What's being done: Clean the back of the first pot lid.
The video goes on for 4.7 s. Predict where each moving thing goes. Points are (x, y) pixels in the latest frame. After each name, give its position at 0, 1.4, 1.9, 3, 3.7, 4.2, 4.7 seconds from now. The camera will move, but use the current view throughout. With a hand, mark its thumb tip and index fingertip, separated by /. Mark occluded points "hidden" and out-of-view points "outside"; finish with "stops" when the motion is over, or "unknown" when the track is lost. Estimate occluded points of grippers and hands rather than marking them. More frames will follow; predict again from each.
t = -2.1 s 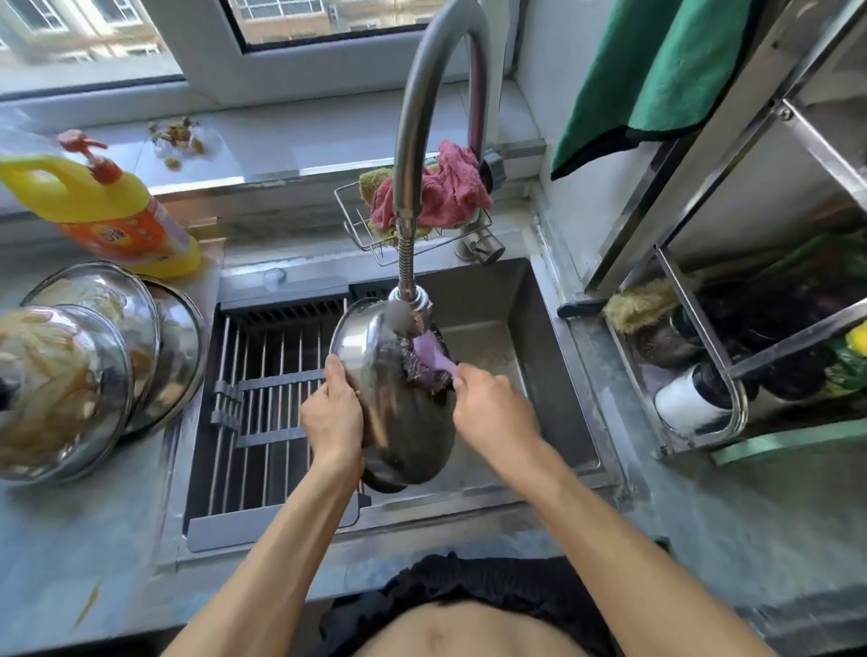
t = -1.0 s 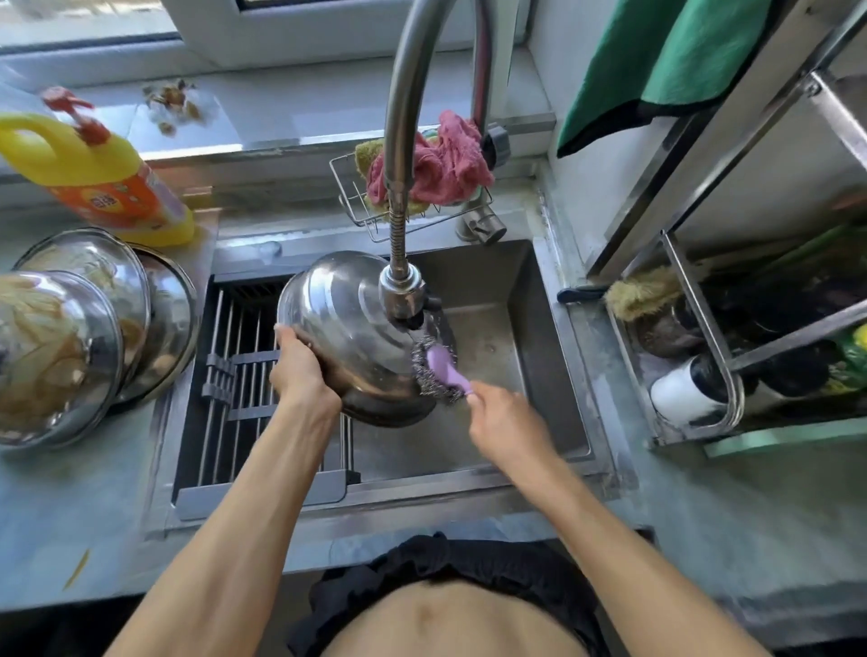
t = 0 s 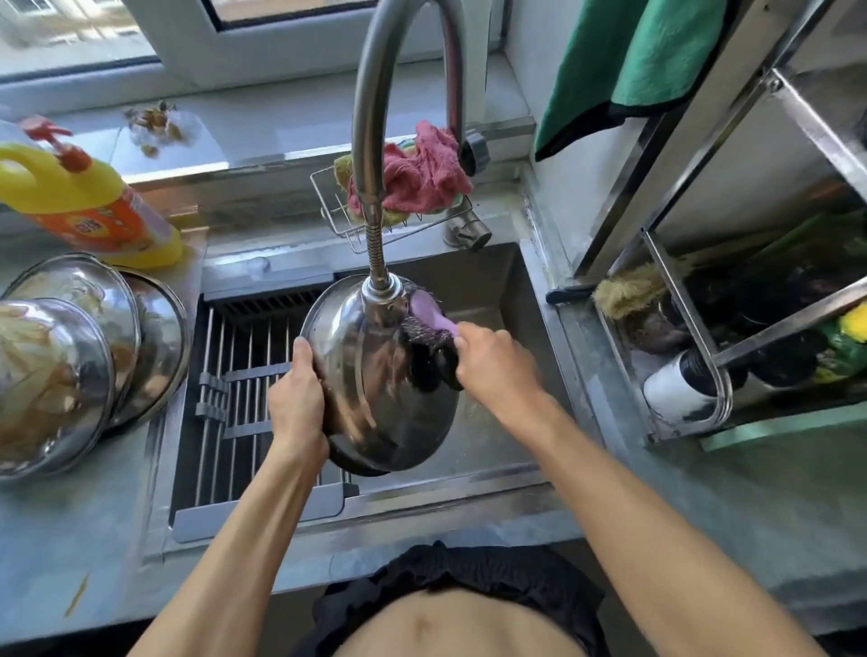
steel pot lid with black knob: (379, 375) (391, 398) (407, 388) (403, 407) (397, 412) (413, 405) (414, 414)
purple-handled steel wool brush: (429, 314) (404, 334) (430, 275) (396, 344) (395, 342) (440, 325) (409, 340)
left hand: (304, 336)/(333, 363) (359, 368)/(374, 357) (373, 358)/(392, 355) (367, 379)/(386, 360) (363, 372)/(378, 355) (346, 401)/(373, 385) (369, 369)/(386, 360)
right hand: (464, 338)/(462, 342) (442, 332)/(441, 336) (466, 240)/(472, 236) (430, 337)/(431, 346) (434, 327)/(431, 331) (461, 315)/(469, 319) (448, 329)/(442, 331)

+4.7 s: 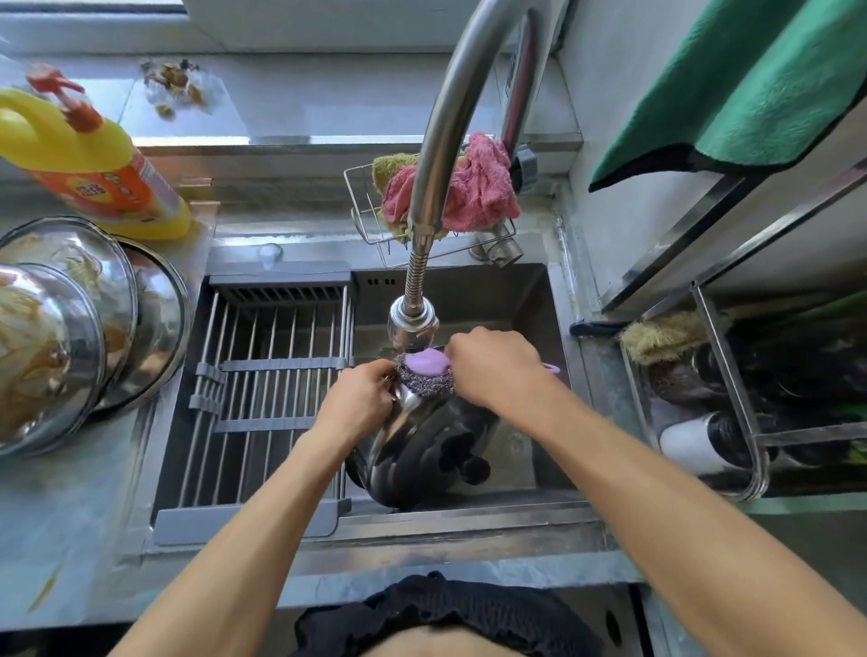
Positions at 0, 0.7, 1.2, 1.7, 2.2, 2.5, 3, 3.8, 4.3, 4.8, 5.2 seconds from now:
steel pot lid with black knob: (421, 438) (429, 435) (429, 426) (427, 437) (433, 428) (437, 430) (434, 442) (438, 430) (433, 441) (435, 430) (435, 430)
purple-handled steel wool brush: (428, 364) (442, 359) (477, 354) (435, 362) (477, 356) (481, 362) (446, 369) (482, 362) (439, 368) (491, 365) (491, 368)
left hand: (380, 385)/(398, 376) (379, 383)/(406, 372) (361, 405)/(383, 397) (386, 381)/(402, 380) (372, 399)/(385, 398) (374, 408)/(382, 402) (394, 384)/(415, 374) (371, 406)/(380, 401) (396, 383)/(398, 379) (368, 401)/(381, 399) (384, 382)/(390, 394)
right hand: (471, 358)/(463, 358) (474, 349)/(477, 350) (493, 342)/(511, 345) (469, 352)/(470, 351) (481, 340)/(512, 346) (487, 344)/(519, 351) (476, 360)/(482, 359) (490, 347)/(519, 355) (478, 366)/(474, 362) (491, 348)/(530, 360) (523, 365)/(530, 370)

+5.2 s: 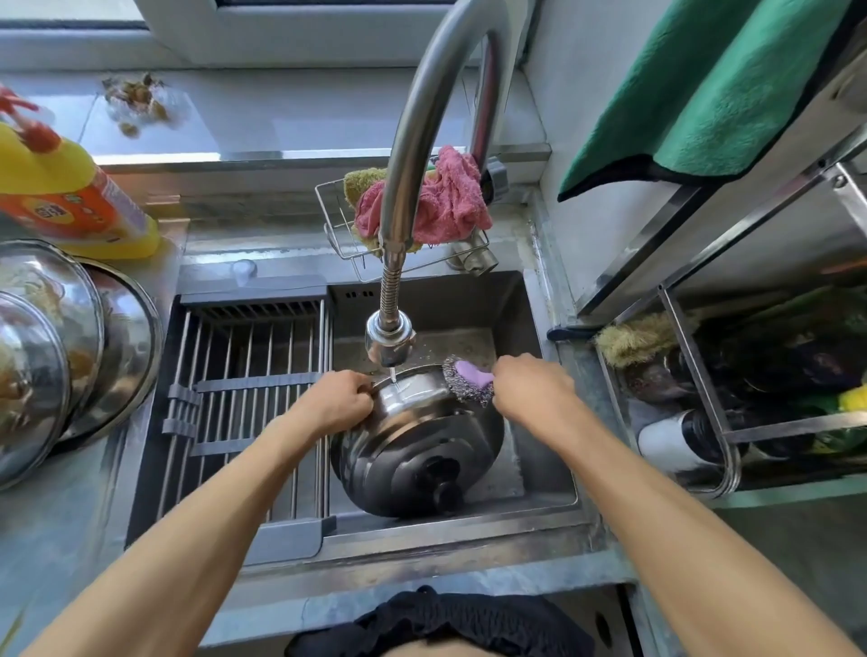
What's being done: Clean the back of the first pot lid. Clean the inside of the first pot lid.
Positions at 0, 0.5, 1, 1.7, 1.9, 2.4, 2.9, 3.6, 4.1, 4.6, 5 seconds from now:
steel pot lid with black knob: (419, 442) (424, 415) (367, 386) (396, 392) (400, 418) (392, 387) (398, 404) (457, 430) (440, 425) (422, 444) (434, 446)
purple-handled steel wool brush: (471, 377) (423, 354) (471, 365) (476, 424) (474, 439) (520, 414) (513, 389) (576, 365) (543, 395) (503, 411) (427, 391)
left hand: (365, 396)/(371, 408) (363, 353)/(381, 384) (272, 351)/(297, 358) (320, 371)/(351, 387) (343, 374)/(363, 401) (304, 383)/(337, 374) (344, 359)/(354, 412) (466, 491)/(442, 479) (361, 407)/(348, 383) (346, 445)/(358, 410) (355, 435)/(371, 390)
right hand: (502, 372)/(510, 376) (457, 369)/(440, 359) (499, 387)/(481, 383) (509, 452)/(490, 430) (505, 464)/(494, 462) (537, 452)/(525, 463) (526, 426)/(515, 440) (549, 376)/(558, 414) (534, 447)/(531, 449) (530, 440)/(539, 440) (461, 409)/(441, 405)

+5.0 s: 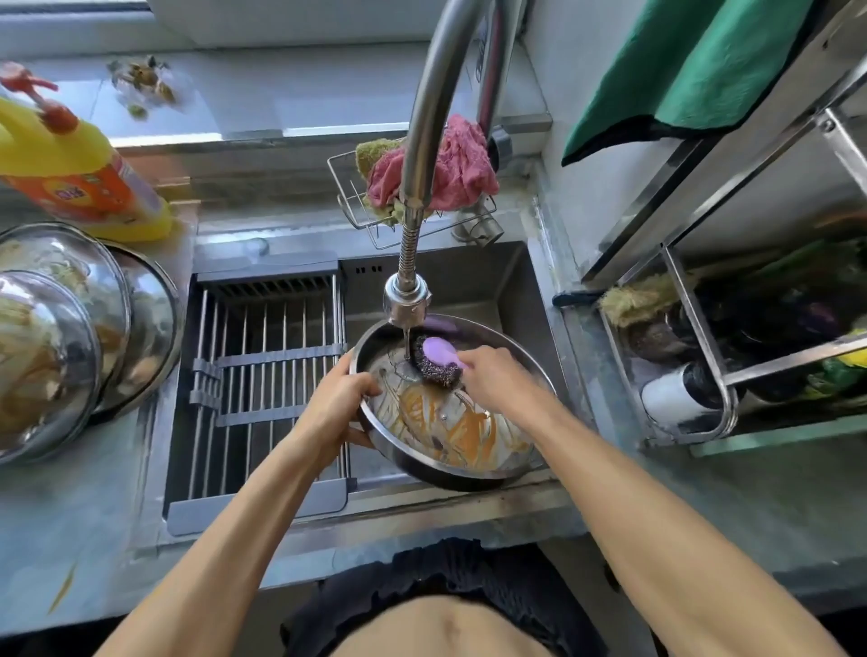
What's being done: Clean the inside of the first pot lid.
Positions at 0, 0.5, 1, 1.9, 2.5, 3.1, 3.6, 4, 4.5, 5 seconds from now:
steel pot lid with black knob: (450, 404) (452, 390) (431, 385) (422, 343) (412, 342) (410, 358) (415, 334) (426, 358) (425, 350) (445, 334)
purple-handled steel wool brush: (440, 356) (400, 365) (382, 375) (379, 386) (411, 368) (434, 334) (394, 394) (455, 340) (461, 382) (412, 385)
left hand: (376, 395)/(389, 354) (370, 399)/(385, 352) (358, 396)/(373, 345) (351, 374)/(344, 315) (341, 364)/(332, 302) (335, 366)/(342, 298) (358, 340)/(339, 291) (361, 356)/(360, 305) (352, 367)/(352, 334) (384, 372)/(374, 343)
right hand: (474, 371)/(453, 369) (448, 387)/(415, 367) (425, 401)/(395, 379) (422, 410)/(398, 380) (447, 393)/(421, 363) (477, 356)/(449, 325) (431, 415)/(411, 391) (482, 360)/(457, 332) (501, 389)/(479, 386) (457, 391)/(435, 388)

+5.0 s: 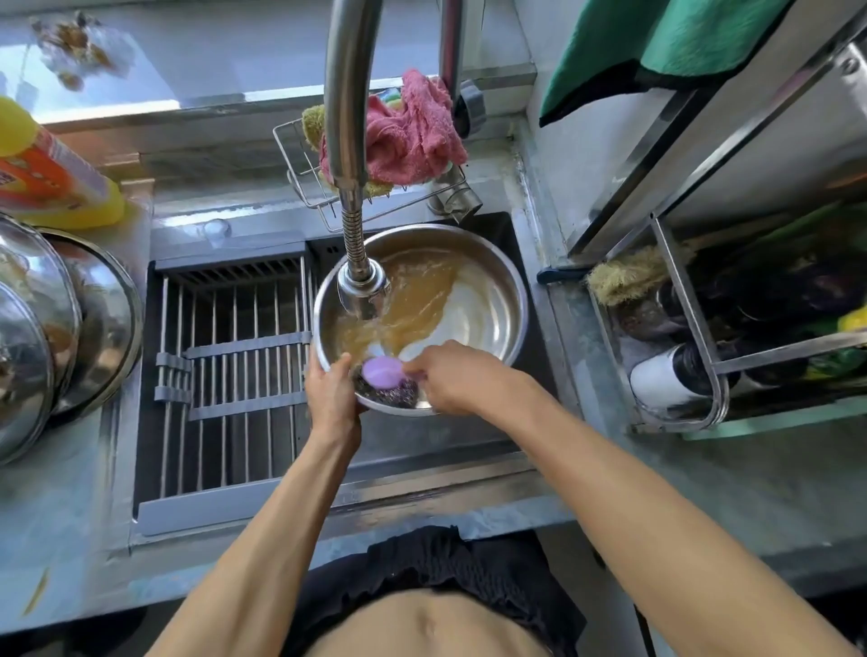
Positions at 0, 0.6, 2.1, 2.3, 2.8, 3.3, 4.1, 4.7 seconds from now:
steel pot lid with black knob: (420, 318) (393, 374) (415, 347) (384, 325) (375, 312) (381, 306) (371, 332) (364, 338)
purple-handled steel wool brush: (385, 375) (449, 373) (352, 358) (383, 397) (356, 387) (365, 381) (409, 368) (405, 383)
left hand: (355, 362)/(344, 331) (340, 316)/(339, 325) (328, 346)/(343, 345) (295, 327)/(294, 309) (307, 320)/(288, 280) (331, 316)/(316, 273) (322, 331)/(307, 291) (300, 340)/(282, 302)
right hand: (432, 380)/(410, 377) (469, 419)/(473, 421) (401, 378)/(368, 358) (440, 400)/(412, 404) (391, 392)/(380, 398) (398, 396)/(384, 393) (439, 384)/(438, 372) (436, 392)/(435, 383)

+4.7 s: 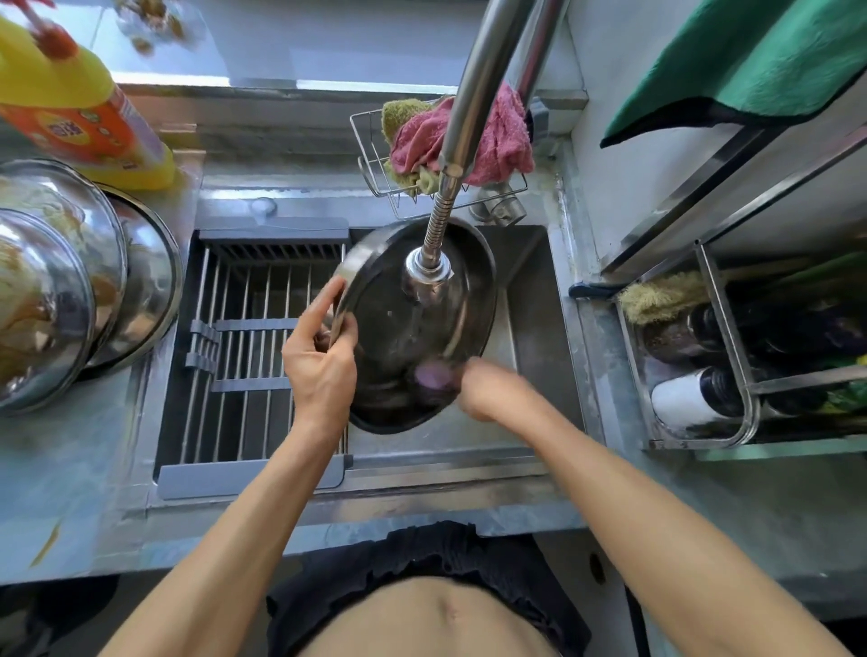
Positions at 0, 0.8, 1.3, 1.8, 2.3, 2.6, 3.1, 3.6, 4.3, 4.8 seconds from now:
steel pot lid with black knob: (413, 325) (389, 326) (403, 317) (434, 342) (422, 341) (440, 348) (409, 307) (400, 285) (416, 309) (415, 319)
purple-handled steel wool brush: (436, 377) (447, 320) (469, 324) (462, 361) (408, 402) (459, 385) (405, 374) (438, 339) (454, 345) (453, 355)
left hand: (351, 320)/(342, 281) (318, 315)/(303, 282) (359, 364)/(338, 347) (364, 397)/(363, 370) (348, 393)/(349, 369) (363, 380)/(368, 366) (314, 337)/(335, 319) (307, 314)/(333, 301) (337, 338)/(345, 322) (328, 342)/(346, 324)
right hand: (467, 388)/(464, 380) (484, 347)/(492, 337) (457, 400)/(463, 393) (497, 397)/(472, 363) (439, 419)/(420, 411) (491, 417)/(466, 390) (446, 397)/(417, 389) (474, 360)/(449, 339) (479, 371)/(467, 357) (490, 381)/(461, 353)

